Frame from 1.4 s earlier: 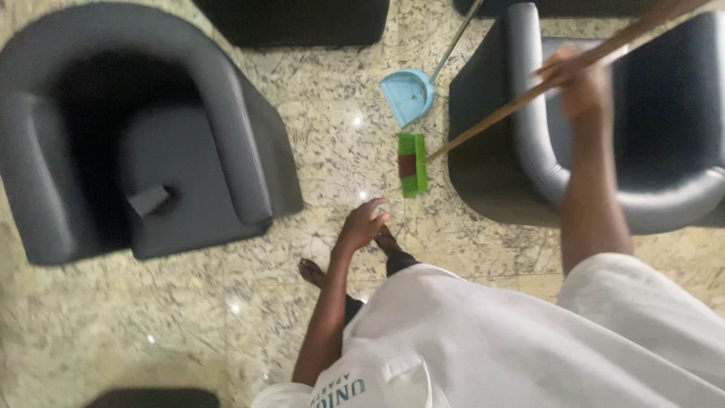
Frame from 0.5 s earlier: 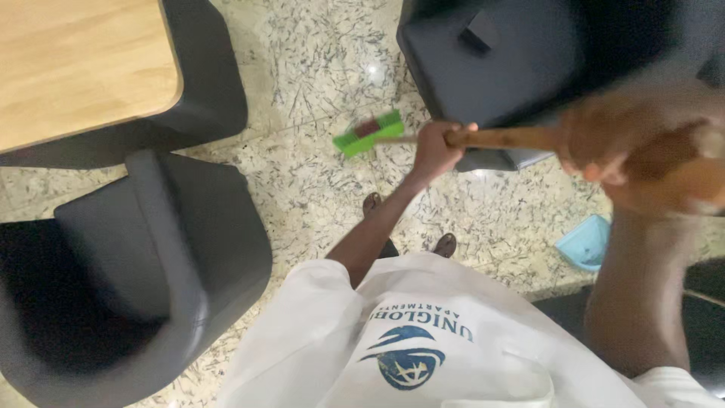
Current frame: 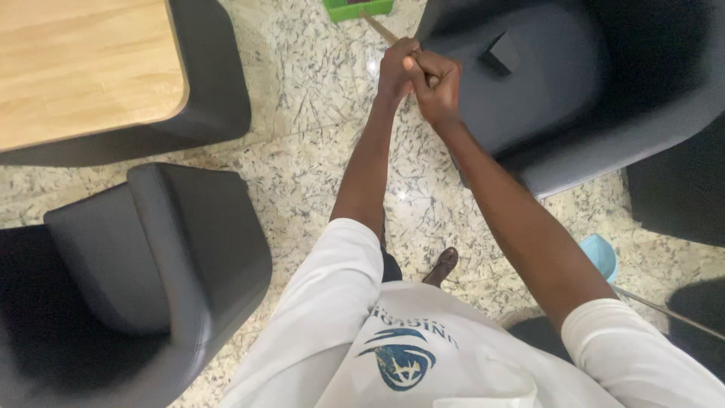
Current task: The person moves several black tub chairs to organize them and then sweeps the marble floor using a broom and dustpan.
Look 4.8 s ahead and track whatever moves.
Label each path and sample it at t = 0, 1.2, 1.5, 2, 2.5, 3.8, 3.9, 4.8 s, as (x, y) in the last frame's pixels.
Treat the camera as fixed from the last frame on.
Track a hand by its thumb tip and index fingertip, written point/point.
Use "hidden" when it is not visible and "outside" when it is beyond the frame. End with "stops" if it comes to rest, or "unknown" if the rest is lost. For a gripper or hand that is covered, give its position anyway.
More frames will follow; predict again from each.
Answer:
green broom with wooden handle: (387, 36) (463, 136) (339, 30) (420, 164) (407, 111) (397, 95) (400, 94) (380, 244)
left hand: (423, 53)/(419, 53) (459, 131)/(458, 139) (396, 37)/(386, 41) (441, 147)/(432, 161) (423, 89)/(420, 110) (411, 110)/(404, 120) (410, 102)/(404, 112) (375, 209)/(378, 214)
right hand: (404, 59)/(418, 76) (562, 133)/(548, 158) (371, 39)/(386, 63) (432, 170)/(441, 196) (465, 82)/(461, 110) outside/(407, 7) outside (371, 250)/(410, 242)

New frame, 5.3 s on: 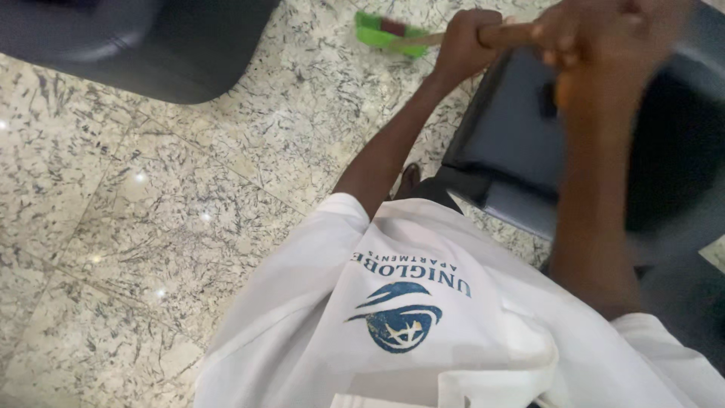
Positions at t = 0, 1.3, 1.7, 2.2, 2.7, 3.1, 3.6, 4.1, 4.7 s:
green broom with wooden handle: (493, 36) (435, 239) (501, 127) (432, 72) outside outside outside outside (177, 11)
left hand: (499, 35)/(495, 36) (451, 246)/(447, 247) (511, 129)/(505, 129) (435, 72)/(434, 74) outside outside outside outside outside
right hand: (599, 2)/(582, 31) (552, 291)/(535, 317) (724, 183)/(656, 206) outside outside outside outside outside outside

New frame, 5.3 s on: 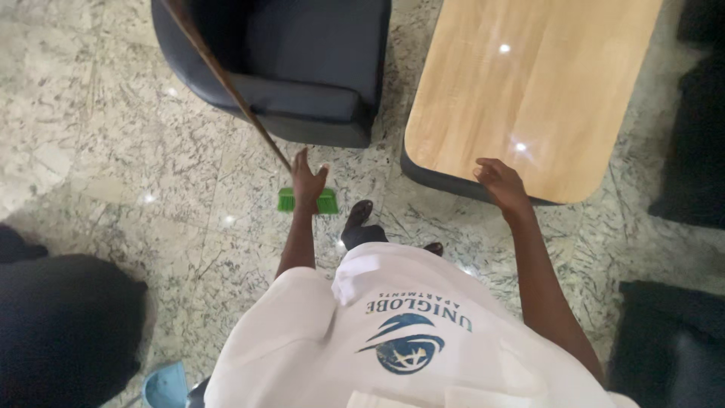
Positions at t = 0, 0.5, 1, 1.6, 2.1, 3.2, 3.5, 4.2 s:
left hand: (323, 170)/(299, 153) (386, 192)/(380, 184) (489, 174)/(480, 157) (625, 111)/(598, 110) (613, 67)/(587, 74) outside outside outside
right hand: (478, 173)/(478, 166) (538, 230)/(539, 228) (637, 198)/(661, 179) outside outside outside outside outside

